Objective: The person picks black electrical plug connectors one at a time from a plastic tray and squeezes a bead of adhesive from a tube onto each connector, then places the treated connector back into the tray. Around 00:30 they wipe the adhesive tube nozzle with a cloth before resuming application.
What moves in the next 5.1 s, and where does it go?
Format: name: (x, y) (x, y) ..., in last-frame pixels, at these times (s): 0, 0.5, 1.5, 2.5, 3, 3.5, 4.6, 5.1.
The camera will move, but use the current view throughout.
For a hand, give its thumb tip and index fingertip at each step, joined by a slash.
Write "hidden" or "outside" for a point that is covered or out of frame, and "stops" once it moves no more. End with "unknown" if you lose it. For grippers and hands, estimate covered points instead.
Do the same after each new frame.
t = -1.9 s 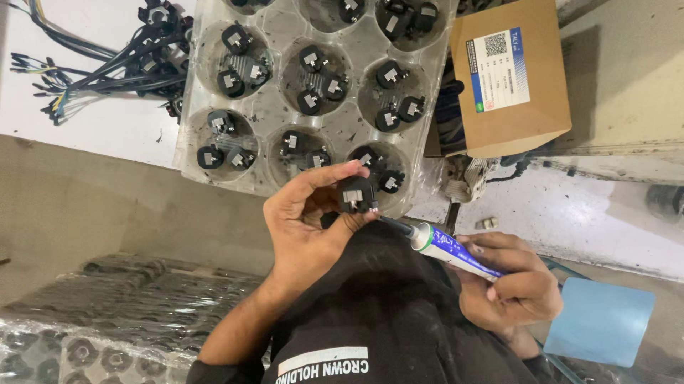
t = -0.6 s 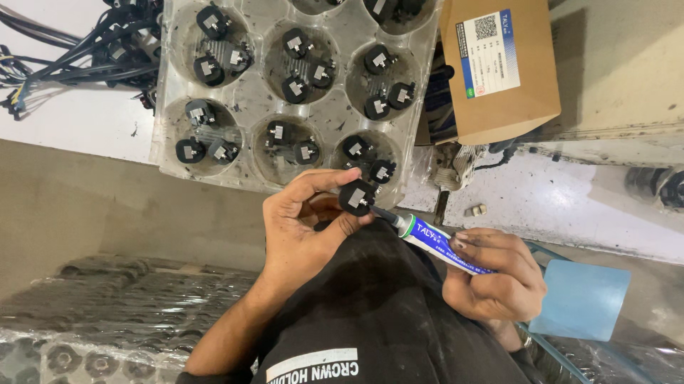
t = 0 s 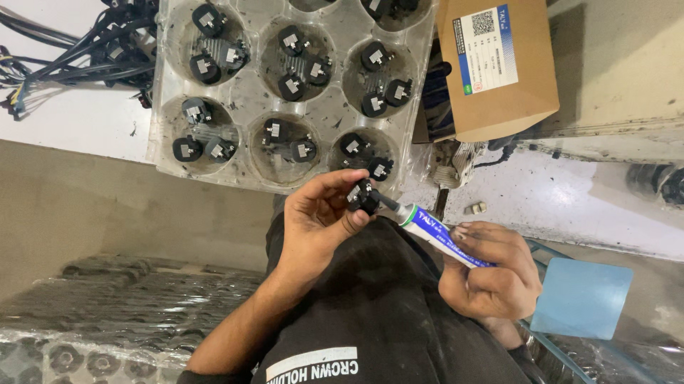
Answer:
blue and white adhesive tube: (436, 233) (444, 235) (479, 218) (524, 216) (511, 210) (453, 217) (433, 230) (435, 230)
black plug connector: (362, 197) (371, 205) (302, 165) (278, 167) stops
black plug connector: (274, 131) (274, 131) (274, 131) (274, 131) (266, 130) (318, 180) (356, 187) (356, 184)
left hand: (367, 215)/(361, 174) (367, 222)/(371, 184) (314, 178)/(293, 145) (289, 122)/(255, 135) (285, 126)/(255, 110) (341, 196)/(317, 143) (357, 206)/(357, 162) (358, 201)/(354, 159)
right hand: (450, 240)/(475, 271) (461, 242)/(489, 278) (481, 219)/(517, 263) (523, 222)/(546, 254) (507, 217)/(535, 246) (454, 225)/(498, 240) (453, 234)/(476, 266) (455, 236)/(475, 265)

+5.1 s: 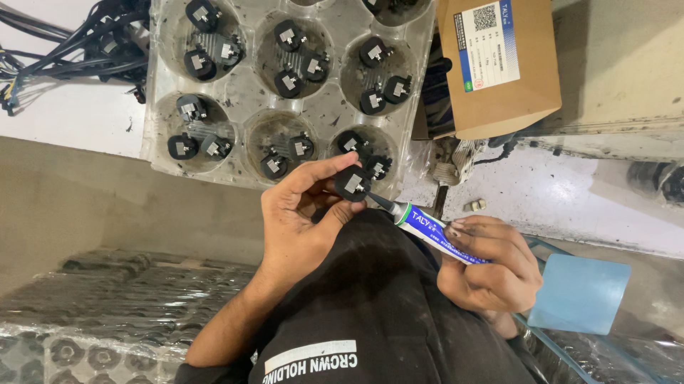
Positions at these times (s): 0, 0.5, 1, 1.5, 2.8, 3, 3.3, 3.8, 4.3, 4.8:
blue and white adhesive tube: (433, 230) (445, 230) (442, 228) (437, 226) (408, 201) (389, 202) (372, 198) (235, 168) (204, 160) (208, 161)
black plug connector: (353, 183) (373, 199) (372, 199) (364, 199) (275, 127) stops
black plug connector: hidden hidden hidden hidden outside outside outside (130, 84) (118, 85) (133, 92)
left hand: (356, 202)/(351, 159) (373, 218)/(373, 177) (362, 213)/(374, 182) (347, 207)/(373, 184) outside outside outside (147, 105)/(129, 52) (121, 107)/(106, 43) (133, 118)/(126, 56)
right hand: (453, 237)/(473, 266) (460, 235)/(482, 268) (463, 231)/(482, 269) (456, 232)/(485, 265) (397, 208)/(422, 248) (381, 209)/(396, 251) (373, 209)/(381, 230) (234, 180)/(263, 215) (221, 169)/(218, 204) (229, 167)/(224, 209)

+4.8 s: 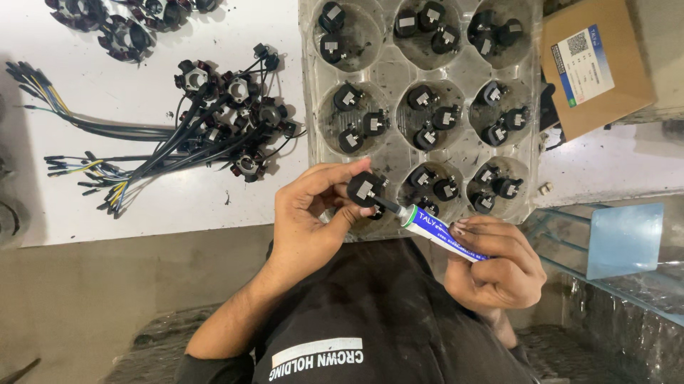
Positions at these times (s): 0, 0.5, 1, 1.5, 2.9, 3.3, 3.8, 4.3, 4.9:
blue and white adhesive tube: (436, 229) (436, 225) (431, 217) (438, 221) (507, 225) (487, 223) (485, 219) (488, 213) (460, 214)
black plug connector: (366, 189) (362, 181) (359, 176) (377, 197) (347, 64) (359, 46) (366, 48) stops
black plug connector: (332, 48) (332, 48) (332, 48) (332, 48) hidden hidden hidden hidden (374, 164)
left hand: (358, 209)/(365, 163) (364, 204)/(363, 155) (366, 195)/(360, 151) (375, 214)/(383, 177) (346, 81)/(346, 41) (360, 58)/(365, 31) (359, 62)/(359, 29) (338, 48)/(329, 18) (396, 189)/(380, 135)
right hand: (459, 231)/(480, 267) (454, 224)/(476, 258) (451, 219)/(473, 254) (457, 226)/(476, 258) (499, 230)/(530, 264) (482, 233)/(511, 264) (480, 228)/(510, 261) (485, 227)/(515, 255) (456, 234)/(499, 245)

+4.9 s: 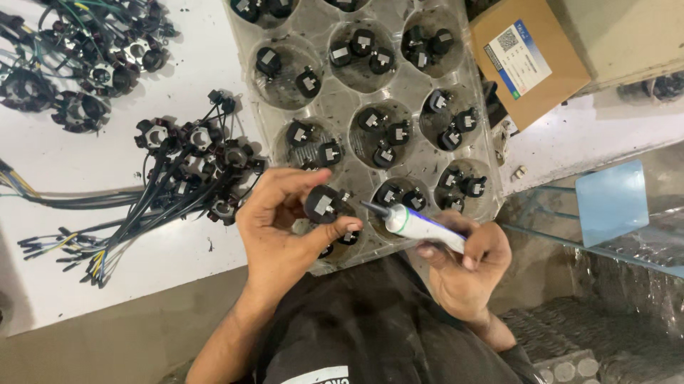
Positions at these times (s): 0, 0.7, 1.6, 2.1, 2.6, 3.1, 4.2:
blue and white adhesive tube: (424, 229) (412, 249) (409, 254) (405, 252) (421, 249) (417, 241) (464, 214)
black plug connector: (324, 204) (324, 213) (327, 225) (325, 218) (345, 232) (343, 224) (283, 90)
left hand: (352, 221)/(325, 174) (327, 230)/(323, 185) (335, 243)/(328, 193) (339, 235)/(327, 189) (345, 246)/(348, 209) (340, 235)/(350, 205) (297, 107)/(266, 91)
right hand: (423, 251)/(467, 252) (422, 245)/(451, 279) (432, 256)/(452, 289) (419, 254)/(446, 287) (434, 247)/(459, 281) (429, 240)/(457, 274) (462, 223)/(497, 252)

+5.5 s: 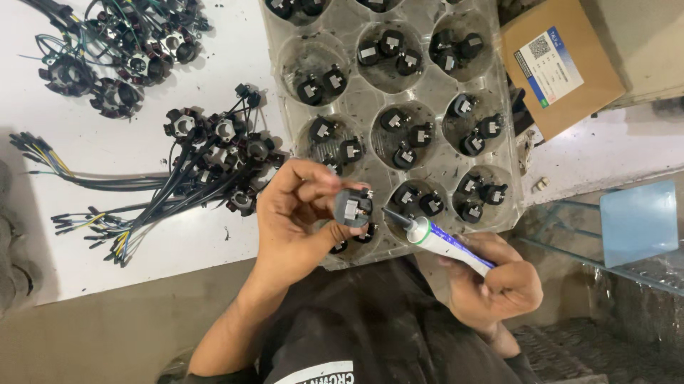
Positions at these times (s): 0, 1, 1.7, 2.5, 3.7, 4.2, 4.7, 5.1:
blue and white adhesive tube: (447, 245) (430, 253) (425, 243) (437, 236) (428, 230) (460, 232) (508, 247) (650, 254)
black plug connector: (353, 207) (352, 215) (346, 202) (359, 208) (358, 202) (290, 53) (315, 56) (421, 60)
left hand: (357, 224)/(332, 185) (351, 228)/(353, 188) (352, 218)/(348, 176) (364, 226)/(365, 186) (350, 213)/(368, 190) (286, 73)/(277, 40) (298, 69)/(297, 44) (522, 213)/(548, 193)
right hand: (450, 253)/(488, 276) (447, 248)/(469, 287) (447, 245)/(466, 281) (453, 235)/(471, 269) (435, 233)/(466, 267) (457, 240)/(492, 275) (512, 251)/(537, 293) (648, 259)/(666, 295)

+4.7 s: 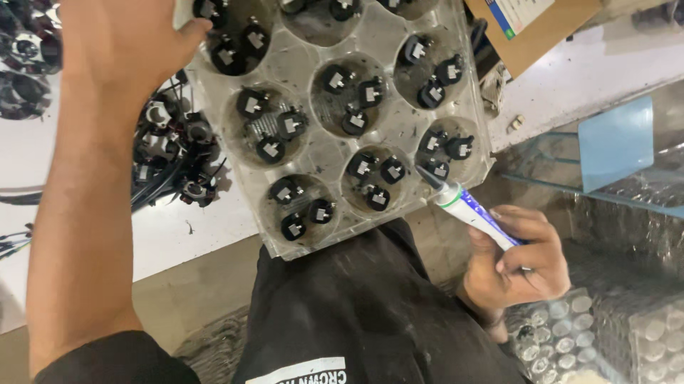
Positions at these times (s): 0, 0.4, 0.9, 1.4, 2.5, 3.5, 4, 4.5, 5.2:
blue and white adhesive tube: (472, 214) (625, 196) (641, 129) (550, 113) (543, 116) (538, 130) (531, 138) (523, 142) (513, 145)
stained white cloth: (493, 90) (493, 90) (493, 90) (498, 91) (488, 99) (489, 100) (506, 101) stops
black plug connector: (211, 11) (326, 0) hidden hidden hidden hidden hidden hidden hidden
left hand: (200, 30)/outside (484, 176)/(510, 151) (533, 120)/(538, 95) (510, 98)/(507, 94) (500, 99)/(507, 89) (498, 111)/(504, 108) (513, 114)/(517, 114) stops
right hand: (476, 220)/(506, 259) (623, 202)/(641, 237) (637, 135)/(663, 157) (545, 108)/(566, 117) (555, 128)/(560, 108) (564, 149)/(561, 128) (549, 159)/(553, 151) (545, 157)/(536, 161) (527, 165)/(526, 165)

